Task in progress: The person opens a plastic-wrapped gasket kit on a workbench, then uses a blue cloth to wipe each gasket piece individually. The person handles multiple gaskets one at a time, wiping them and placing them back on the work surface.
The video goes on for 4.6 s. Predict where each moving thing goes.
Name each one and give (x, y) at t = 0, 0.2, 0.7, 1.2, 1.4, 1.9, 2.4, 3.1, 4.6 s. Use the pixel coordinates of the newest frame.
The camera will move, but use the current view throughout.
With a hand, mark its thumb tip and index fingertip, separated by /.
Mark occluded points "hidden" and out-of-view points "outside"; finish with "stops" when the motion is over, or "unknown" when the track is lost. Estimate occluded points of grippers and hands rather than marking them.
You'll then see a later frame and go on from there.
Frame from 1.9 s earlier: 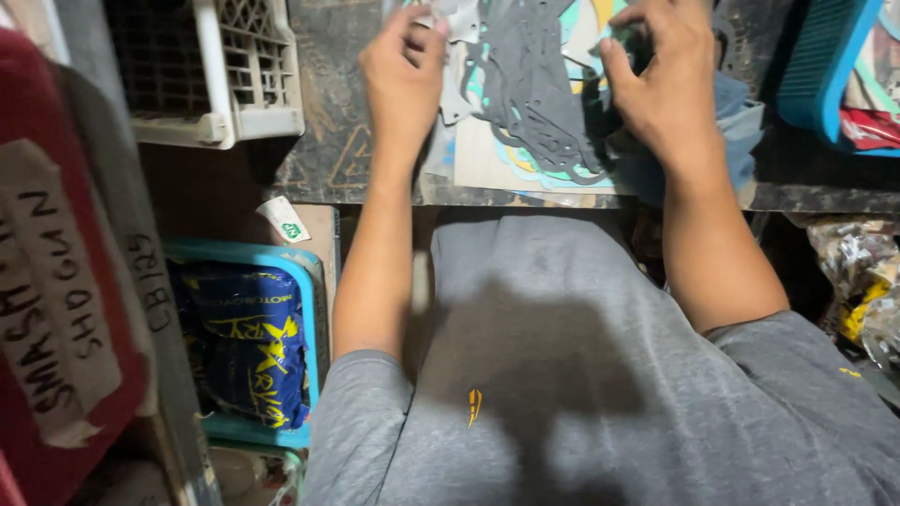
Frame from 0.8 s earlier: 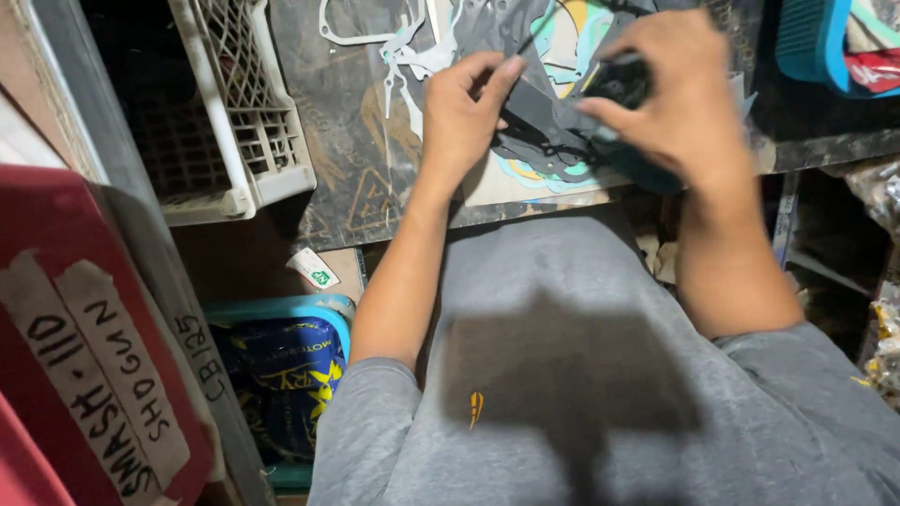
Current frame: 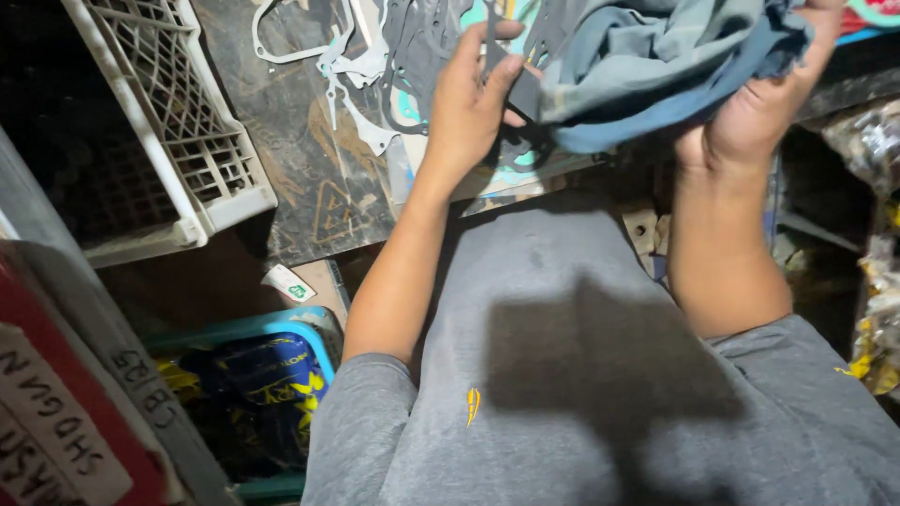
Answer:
blue cloth rag: (668, 67) (651, 62) (616, 85) (731, 33) (555, 85) (505, 108) (600, 20) (591, 42) (586, 50)
dark gray ring gasket: (492, 77) (514, 58) (557, 74) (503, 97) (478, 108) (422, 133) (461, 81) (536, 79) (527, 48)
left hand: (519, 62)/(515, 26) (542, 52)/(533, 15) (587, 69)/(573, 47) (449, 87)/(433, 98) (460, 94)/(456, 64) (411, 78)/(408, 63) (458, 39)/(451, 38) outside outside
right hand: (758, 14)/outside (743, 8)/outside (652, 80)/(637, 33) (778, 128)/outside (549, 92)/(542, 53) (502, 92)/(489, 74) (638, 7)/outside outside outside

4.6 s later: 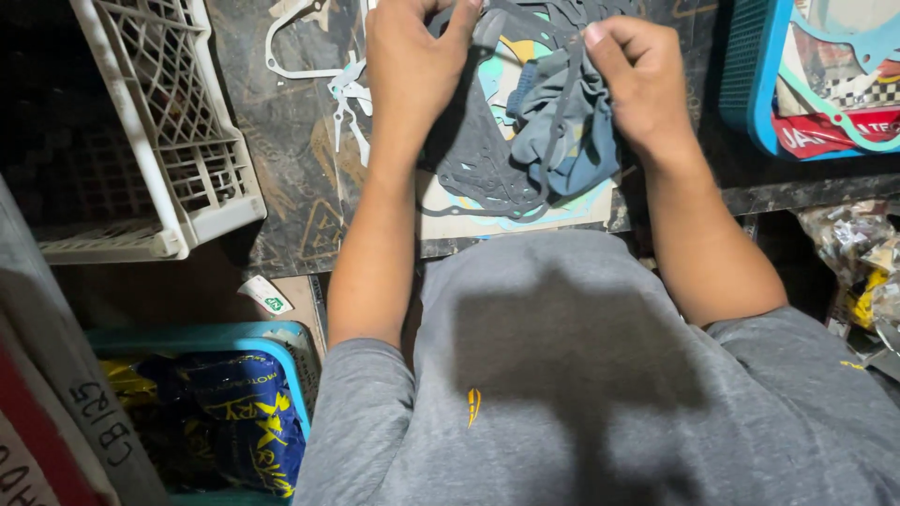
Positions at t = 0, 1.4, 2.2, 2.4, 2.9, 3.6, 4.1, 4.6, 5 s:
blue cloth rag: (565, 119) (563, 102) (555, 135) (551, 135) (551, 154) (554, 139) stops
dark gray ring gasket: (506, 112) (507, 113) (480, 125) (481, 137) (494, 157) (485, 145) (488, 151) (489, 141) (485, 132)
left hand: (471, 5)/(454, 14) (537, 27)/(519, 24) (412, 20)/(393, 29) (414, 43)/(395, 44) (513, 96)/(496, 89) (471, 82)/(454, 78) (501, 75)/(487, 80) (511, 74)/(498, 74) (489, 41)/(486, 48)
right hand: (593, 37)/(584, 60) (580, 36)/(567, 17) (555, 84)/(552, 75) (540, 94)/(540, 86) (539, 113)/(536, 101) (549, 83)/(549, 75) (534, 87)/(534, 79) (529, 88)/(528, 77) (533, 82)/(535, 74)

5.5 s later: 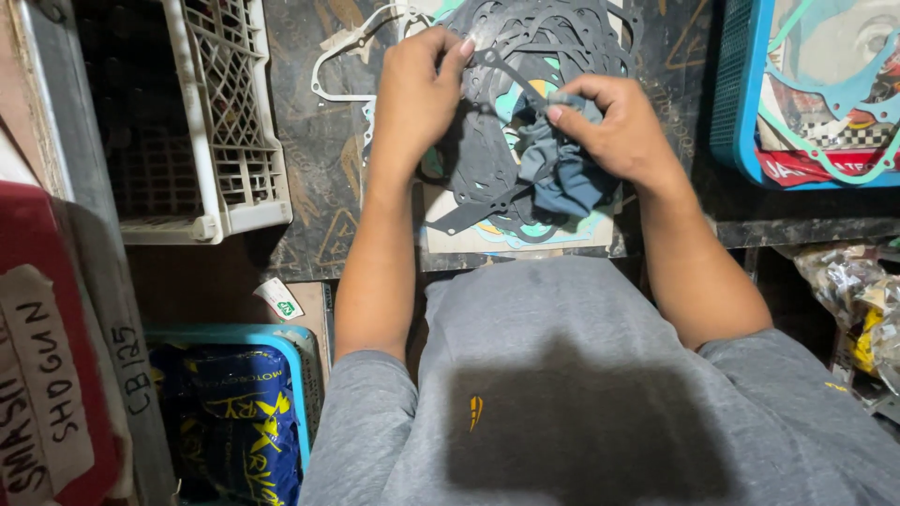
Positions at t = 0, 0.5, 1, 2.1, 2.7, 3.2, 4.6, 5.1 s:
blue cloth rag: (562, 157) (561, 159) (550, 151) (541, 142) (544, 144) (554, 145) (580, 139) (574, 137)
dark gray ring gasket: (492, 141) (475, 161) (485, 145) (489, 137) (488, 139) (497, 139) (496, 102) (496, 86)
left hand: (463, 49)/(461, 62) (540, 100)/(527, 95) (520, 51)/(507, 61) (519, 21)/(506, 7) (513, 23)/(501, 13) (494, 15)/(482, 15) (517, 64)/(512, 61) (455, 4)/(458, 21)
right hand: (554, 114)/(553, 109) (554, 120)/(551, 109) (564, 107)/(563, 106) (551, 110)/(550, 109) (550, 109)/(546, 103) (548, 126)/(549, 105) (565, 127)/(580, 76) (571, 115)/(572, 67)

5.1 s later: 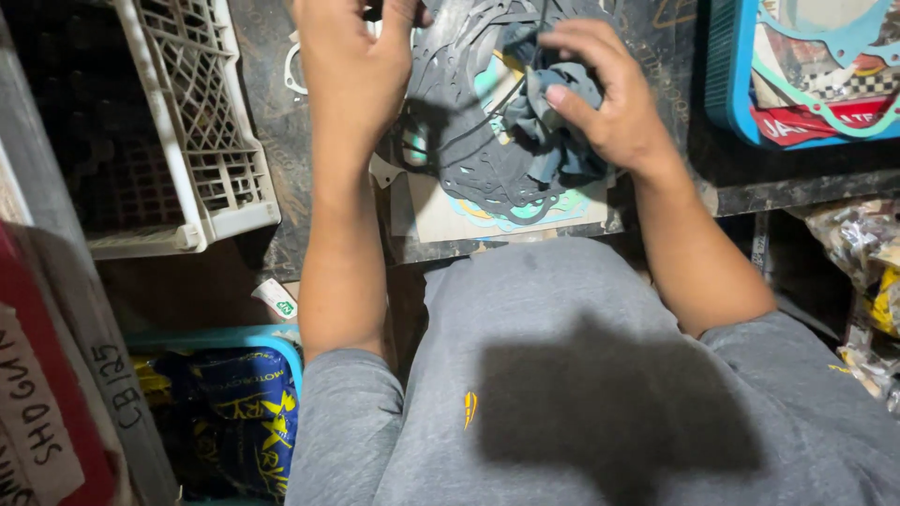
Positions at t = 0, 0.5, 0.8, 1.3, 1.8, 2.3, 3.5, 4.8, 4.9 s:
blue cloth rag: (560, 115) (557, 114) (557, 114) (557, 114) (557, 114) (556, 90) (655, 36) (696, 27) (696, 27)
dark gray ring gasket: (471, 70) (516, 6) (648, 23) (840, 4) (862, 2) stops
left hand: outside/(415, 8) outside outside outside (753, 32)/outside (513, 62)/(513, 28) (459, 23)/(442, 8) (513, 43)/(503, 5) (510, 47)/(498, 17)
right hand: (549, 96)/(546, 43) (630, 61)/(627, 16) (836, 61)/outside outside (888, 68)/outside (592, 120)/(577, 60) (687, 28)/(686, 4) (584, 87)/(596, 54) (565, 101)/(580, 60)

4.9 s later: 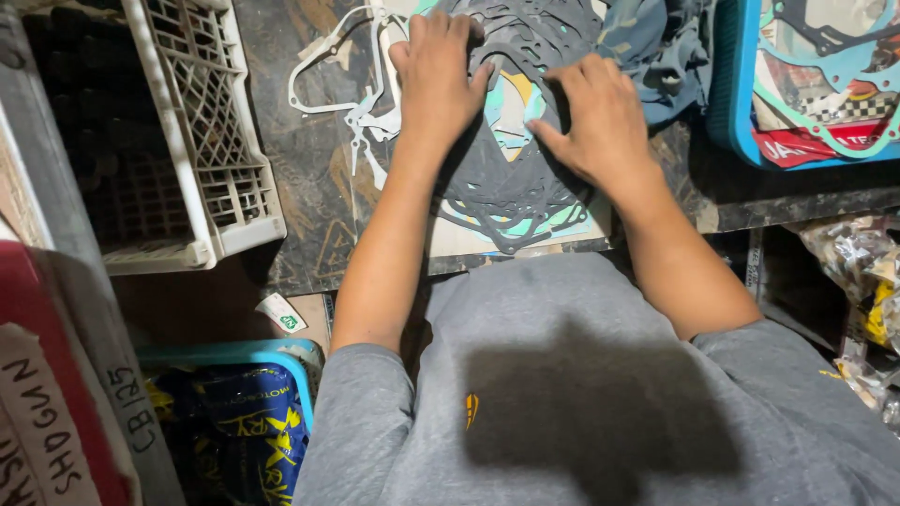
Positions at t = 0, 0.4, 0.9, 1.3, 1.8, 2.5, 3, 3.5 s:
blue cloth rag: (661, 53) (661, 53) (661, 53) (661, 53) (595, 66) (527, 75) (552, 85) (593, 68)
dark gray ring gasket: (517, 126) (501, 133) (511, 133) (490, 143) (471, 144) (462, 160) (471, 145) (474, 139)
left hand: (486, 67)/(473, 40) (478, 60)/(476, 29) (482, 60)/(477, 34) (444, 52)/(435, 56) (416, 51)/(413, 50) (479, 62)/(478, 43) (457, 44)/(454, 39) (471, 49)/(471, 39)
right hand: (539, 119)/(552, 81) (548, 106)/(552, 72) (575, 95)/(575, 71) (578, 99)/(569, 80) (601, 60)/(612, 7) (521, 90)/(526, 39) (544, 102)/(545, 57) (576, 86)/(600, 35)

